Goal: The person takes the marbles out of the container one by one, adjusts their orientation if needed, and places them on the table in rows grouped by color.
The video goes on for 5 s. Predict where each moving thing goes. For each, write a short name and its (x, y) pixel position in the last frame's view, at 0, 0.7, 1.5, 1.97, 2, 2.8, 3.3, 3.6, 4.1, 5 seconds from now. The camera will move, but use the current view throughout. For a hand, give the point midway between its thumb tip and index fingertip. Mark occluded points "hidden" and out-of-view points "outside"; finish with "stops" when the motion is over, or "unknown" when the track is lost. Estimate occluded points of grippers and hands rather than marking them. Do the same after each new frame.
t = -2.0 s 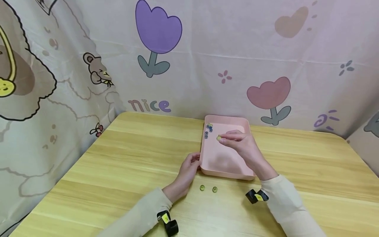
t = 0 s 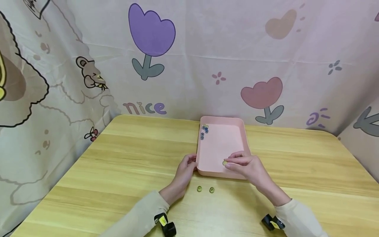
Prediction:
yellow glass marble: (225, 163) (221, 172) (221, 179) (223, 192) stops
right hand: (223, 165) (218, 174) (218, 182) (220, 194) (220, 195) (219, 198) (220, 199) (219, 198) (217, 196) (220, 194)

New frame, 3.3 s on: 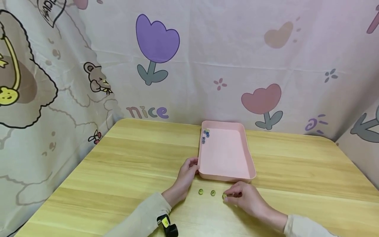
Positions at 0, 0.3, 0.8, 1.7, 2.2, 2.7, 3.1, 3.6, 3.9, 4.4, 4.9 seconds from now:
right hand: (221, 200) (220, 200) (218, 198) (221, 196) (221, 195) (222, 195) (225, 195) (231, 184) (229, 157) (223, 123) (212, 122)

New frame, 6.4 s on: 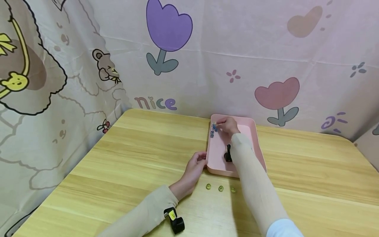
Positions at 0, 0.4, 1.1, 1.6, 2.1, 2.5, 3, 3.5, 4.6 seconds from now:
yellow glass marble: (216, 124) (215, 125) (219, 120) (222, 120) (226, 121) (237, 130) (243, 142) (241, 149) (244, 167)
right hand: (214, 125) (214, 125) (216, 119) (220, 120) (224, 121) (234, 132) (240, 143) (237, 150) (240, 171)

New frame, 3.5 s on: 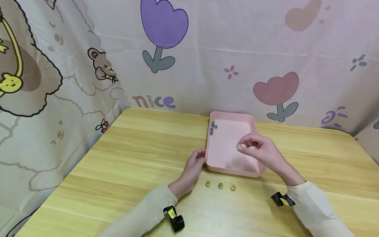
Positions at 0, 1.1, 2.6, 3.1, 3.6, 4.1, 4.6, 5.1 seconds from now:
yellow glass marble: (239, 146) (243, 165) (246, 189) (244, 192) (245, 189) stops
right hand: (236, 148) (239, 168) (244, 193) (242, 194) (241, 193) (241, 192) (241, 193) (244, 194)

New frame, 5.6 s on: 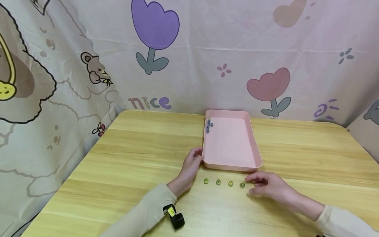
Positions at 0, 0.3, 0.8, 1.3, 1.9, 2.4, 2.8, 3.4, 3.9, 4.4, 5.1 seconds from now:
right hand: (245, 188) (248, 189) (250, 168) (245, 152) (247, 132) (236, 114) (220, 104) (211, 115) (206, 117) stops

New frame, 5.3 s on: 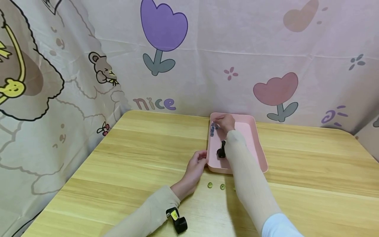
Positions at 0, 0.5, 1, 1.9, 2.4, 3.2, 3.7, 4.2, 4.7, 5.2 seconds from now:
yellow glass marble: (214, 122) (214, 121) (219, 116) (228, 110) (229, 112) (235, 116) (234, 120) (230, 128) (237, 138) (243, 148)
right hand: (211, 121) (211, 118) (216, 115) (225, 109) (225, 112) (231, 116) (230, 120) (226, 130) (232, 140) (238, 151)

